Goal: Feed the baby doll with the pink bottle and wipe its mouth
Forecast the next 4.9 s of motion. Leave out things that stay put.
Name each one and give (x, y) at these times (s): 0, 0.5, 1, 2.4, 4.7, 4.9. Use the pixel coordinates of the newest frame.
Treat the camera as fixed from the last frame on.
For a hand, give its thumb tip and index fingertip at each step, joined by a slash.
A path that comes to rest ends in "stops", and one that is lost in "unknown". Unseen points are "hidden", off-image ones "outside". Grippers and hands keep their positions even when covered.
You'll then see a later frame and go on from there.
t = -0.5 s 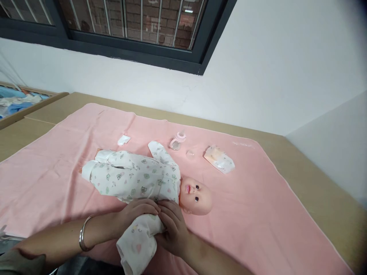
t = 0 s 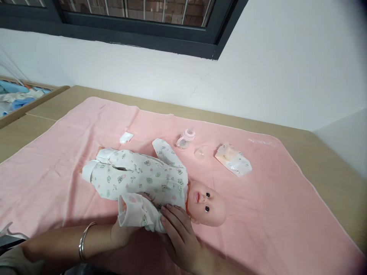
right hand: (167, 228)/(159, 219) (166, 235)/(157, 226) (165, 239)/(159, 223) (166, 236)/(159, 226) (169, 232)/(159, 225) (169, 232)/(160, 225)

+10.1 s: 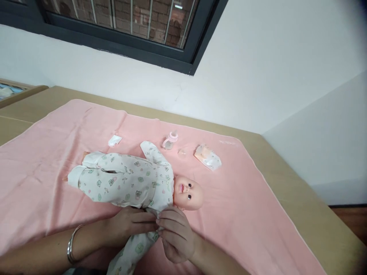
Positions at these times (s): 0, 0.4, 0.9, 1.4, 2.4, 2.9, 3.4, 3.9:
pink baby bottle: (170, 141) (170, 141) (170, 141) (170, 141) (170, 141) (169, 142) (168, 140) (191, 145)
clear bottle cap: (182, 153) (182, 153) (182, 153) (193, 134) (174, 132) (174, 133) (174, 132) (203, 137)
left hand: (149, 230)/(160, 230) (141, 225)/(150, 229) (139, 217)/(149, 223) stops
right hand: (167, 237)/(159, 237) (209, 209)/(205, 202) (187, 159)/(188, 153) (185, 136)/(189, 131) (169, 138)/(173, 130) (169, 138)/(173, 129) (168, 139)/(173, 129) (191, 139)/(201, 132)

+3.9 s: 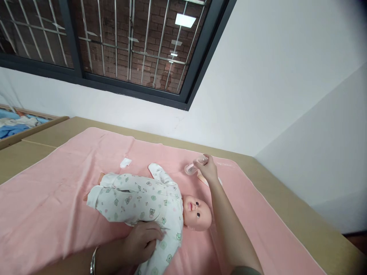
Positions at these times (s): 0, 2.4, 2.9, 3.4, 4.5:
clear bottle cap: (204, 160) (220, 161) (210, 170) (200, 179) (196, 182)
right hand: (194, 161)/(201, 155) (210, 161)/(214, 161) unknown

